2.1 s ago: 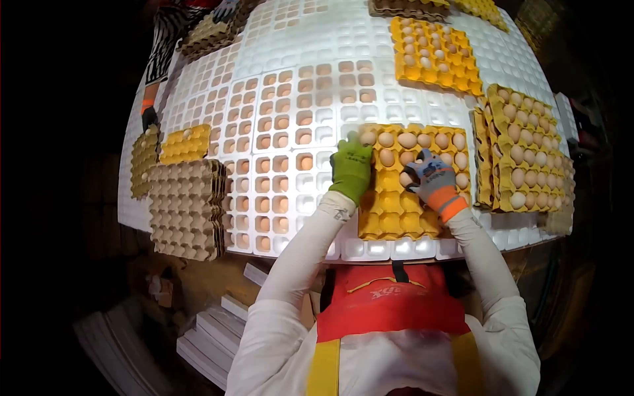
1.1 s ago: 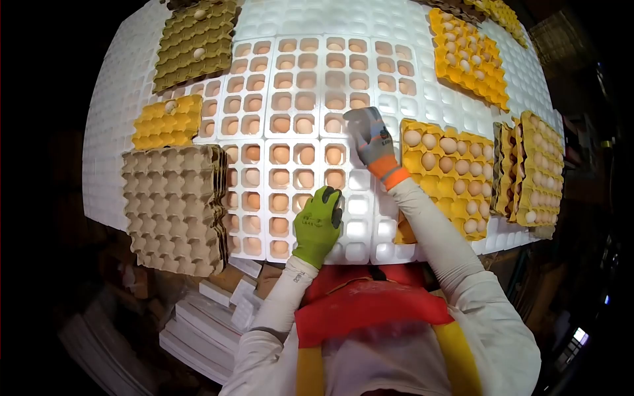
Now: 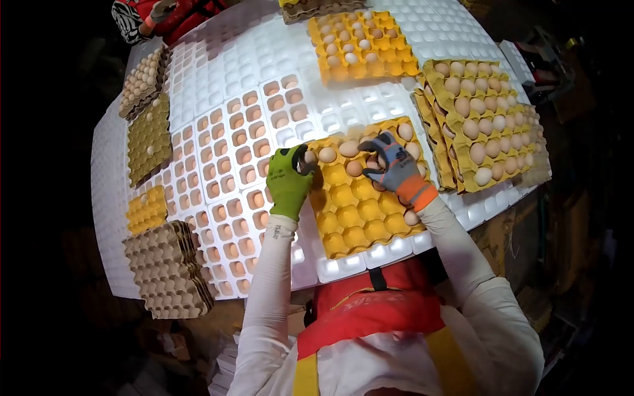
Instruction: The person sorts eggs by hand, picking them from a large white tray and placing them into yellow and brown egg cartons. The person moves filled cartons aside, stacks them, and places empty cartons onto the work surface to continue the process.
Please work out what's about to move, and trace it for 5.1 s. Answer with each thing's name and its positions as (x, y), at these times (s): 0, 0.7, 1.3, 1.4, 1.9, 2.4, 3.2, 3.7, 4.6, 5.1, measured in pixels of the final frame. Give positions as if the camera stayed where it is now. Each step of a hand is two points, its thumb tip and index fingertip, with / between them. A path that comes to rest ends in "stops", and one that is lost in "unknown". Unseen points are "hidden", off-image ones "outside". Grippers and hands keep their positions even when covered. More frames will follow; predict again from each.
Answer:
handful of eggs: (309, 157) (325, 142) (275, 221) (263, 255) hidden hidden hidden hidden hidden hidden
handful of eggs: (375, 166) (381, 181) (336, 224) (303, 243) hidden hidden hidden hidden hidden hidden
handful of eggs: hidden hidden hidden hidden hidden hidden (411, 204) (395, 185) (339, 199) (281, 141)
handful of eggs: hidden hidden hidden hidden hidden hidden (434, 210) (441, 219) (422, 173) hidden
left hand: (308, 163)/(305, 147) (334, 148)/(333, 132) (287, 227)/(273, 215) (275, 256)/(259, 248) (275, 283)/(264, 272) (268, 271)/(259, 260) (420, 217)/(416, 195) (399, 192)/(395, 171) (342, 204)/(334, 189) (287, 154)/(280, 136)
right hand: (365, 172)/(364, 151) (388, 188)/(385, 173) (336, 236)/(332, 218) (306, 251)/(299, 232) (281, 269)/(273, 262) (324, 267)/(313, 261) (438, 218)/(437, 202) (442, 227)/(445, 210) (421, 181)/(413, 166) (424, 177)/(422, 167)

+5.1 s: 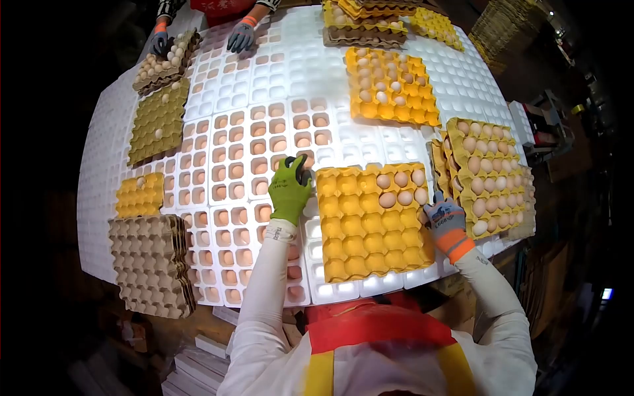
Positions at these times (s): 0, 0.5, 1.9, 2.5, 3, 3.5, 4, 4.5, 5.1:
bright yellow egg tray: (374, 220) (374, 220) (378, 219) (356, 238) (251, 265) (257, 270) stops
handful of eggs: (305, 161) (287, 201) hidden hidden hidden hidden hidden hidden hidden
handful of eggs: hidden hidden (419, 194) (399, 183) (374, 168) (310, 209) hidden hidden hidden
brown egg: (383, 181) (383, 181) (383, 181) (383, 181) (383, 181) (247, 238) (245, 240) (329, 175) hidden
handful of eggs: hidden hidden hidden hidden (287, 234) (287, 234) (284, 226) (366, 197) hidden
left hand: (307, 175)/(305, 157) (292, 201)/(288, 188) (332, 228)/(325, 219) (295, 261)/(292, 251) (199, 288)/(196, 281) (246, 254)/(241, 236) (243, 246)/(238, 235) (329, 186)/(327, 172) (210, 282)/(199, 276)
right hand: (428, 221)/(428, 212) (342, 143)/(340, 135) (417, 202)/(419, 185) (402, 189)/(402, 175) (371, 169)/(372, 155) (310, 221)/(308, 204) (293, 241)/(285, 216) (362, 199)/(365, 193) (313, 255)/(319, 246)

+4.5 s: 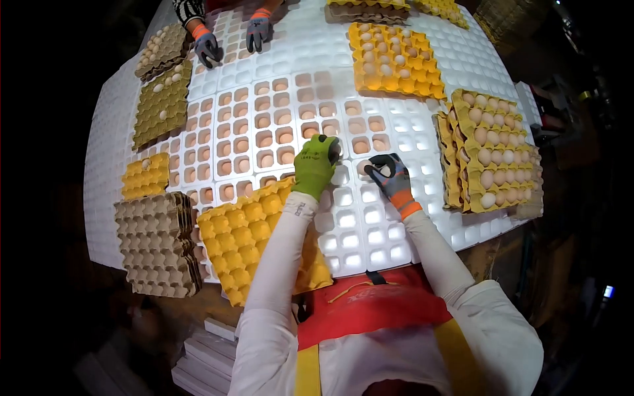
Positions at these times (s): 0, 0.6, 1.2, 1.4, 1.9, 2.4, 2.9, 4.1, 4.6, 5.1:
bright yellow egg tray: (263, 241) (263, 244) (142, 244) (152, 244) (146, 238) (151, 247) stops
handful of eggs: hidden hidden hidden hidden hidden (505, 198) (499, 201) (488, 139) (311, 204) hidden
handful of eggs: hidden hidden hidden hidden hidden hidden (534, 192) (515, 178) (359, 191) (346, 204)
left hand: (334, 155)/(332, 141) (216, 258)/(205, 253) (140, 295)/(137, 292) (144, 286)/(143, 285) (153, 248)/(136, 250) (498, 202)/(505, 185) (496, 211)/(503, 194) (491, 159)/(489, 149) (324, 209)/(314, 201) (323, 232)/(314, 220)
right hand: (368, 169)/(371, 163) (319, 226)/(325, 217) (245, 244)/(232, 219) (305, 251)/(298, 237) (378, 249)/(372, 234) (530, 214)/(534, 203) (533, 200)/(538, 184) (518, 190)/(518, 172) (368, 197)/(366, 185) (342, 212)/(336, 204)

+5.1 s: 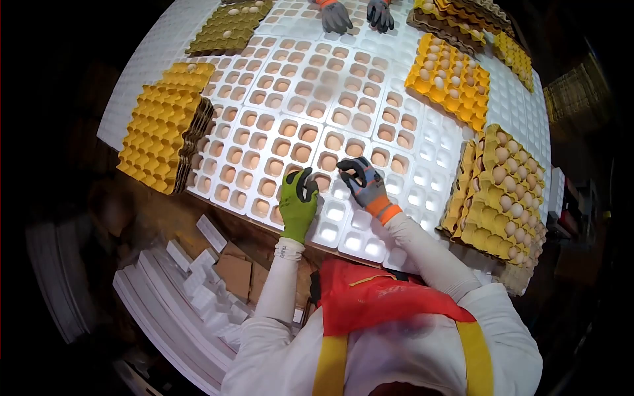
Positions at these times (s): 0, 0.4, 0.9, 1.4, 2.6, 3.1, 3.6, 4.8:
handful of eggs: hidden hidden (535, 258) (550, 252) (550, 224) (342, 213) (369, 205) hidden
handful of eggs: hidden hidden hidden (528, 223) (519, 200) (299, 225) hidden hidden
left hand: (316, 188)/(313, 172) (319, 202)/(321, 182) (496, 235)/(508, 216) (528, 234)/(533, 218) (514, 211)/(513, 197) (312, 234)/(308, 224) (357, 242)/(354, 220) (534, 229)/(543, 220)
right hand: (342, 177)/(340, 168) (337, 202)/(332, 195) (521, 263)/(534, 243) (538, 262)/(550, 242) (552, 230)/(546, 216) (348, 222)/(348, 205) (365, 212)/(362, 199) (538, 260)/(550, 245)

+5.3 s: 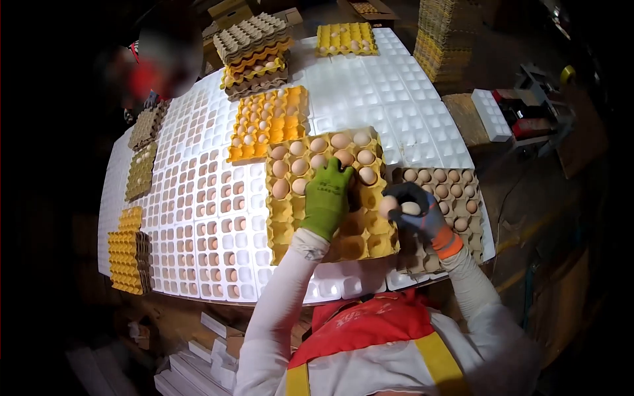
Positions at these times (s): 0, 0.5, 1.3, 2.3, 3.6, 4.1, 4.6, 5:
handful of eggs: (398, 207) (367, 176) (262, 266) hidden hidden hidden hidden hidden
handful of eggs: (344, 163) (292, 171) (243, 199) hidden hidden hidden hidden hidden
handful of eggs: hidden hidden hidden hidden (320, 144) (295, 162) (290, 300) (292, 281)
handful of eggs: hidden hidden hidden hidden (279, 163) (259, 143) (235, 237) (253, 293)
left hand: (348, 187)/(349, 174) (294, 179)/(291, 161) (244, 212)/(238, 200) (250, 289)/(243, 277) (280, 171)/(278, 161) (267, 155)/(271, 144) (238, 244)/(235, 229) (266, 302)/(262, 291)
right hand: (391, 213)/(389, 197) (370, 183)/(368, 164) (257, 269)/(259, 253) (251, 274)/(243, 267) (318, 149)/(314, 140) (298, 170)/(298, 155) (292, 304)/(280, 290) (287, 287)/(285, 271)

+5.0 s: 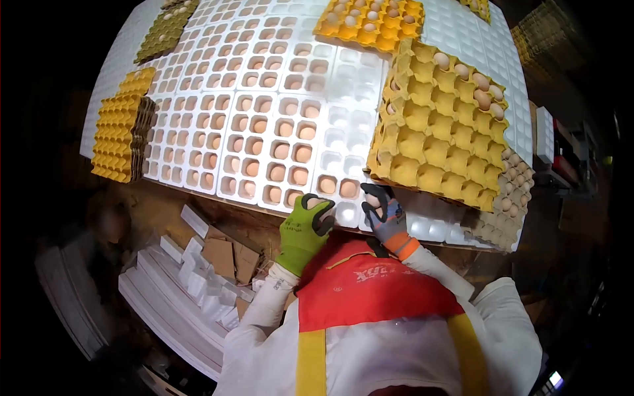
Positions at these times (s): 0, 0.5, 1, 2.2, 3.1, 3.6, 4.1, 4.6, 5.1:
mustard yellow egg tray: (443, 122) (443, 122) (443, 122) (443, 122) (443, 122) (443, 122) (443, 122) (443, 122) (441, 106)
handful of eggs: (318, 207) (336, 174) hidden hidden hidden hidden hidden hidden hidden
handful of eggs: hidden hidden (504, 114) (481, 82) hidden hidden hidden hidden hidden
handful of eggs: hidden hidden hidden (458, 42) (367, 186) hidden hidden hidden hidden
left hand: (333, 222)/(334, 207) (343, 179)/(345, 162) (461, 114)/(473, 92) (465, 48)/(463, 32) (372, 201)/(376, 175) (404, 229)/(413, 216) (450, 242)/(461, 227) (444, 237)/(458, 225) (352, 189)/(325, 170)
right hand: (363, 208)/(367, 188) (367, 207)/(360, 187) (504, 123)/(508, 108) (482, 92)/(486, 83) (405, 213)/(414, 216) (421, 227)/(421, 215) (484, 232)/(488, 224) (501, 200)/(508, 189) (497, 169)/(508, 147)

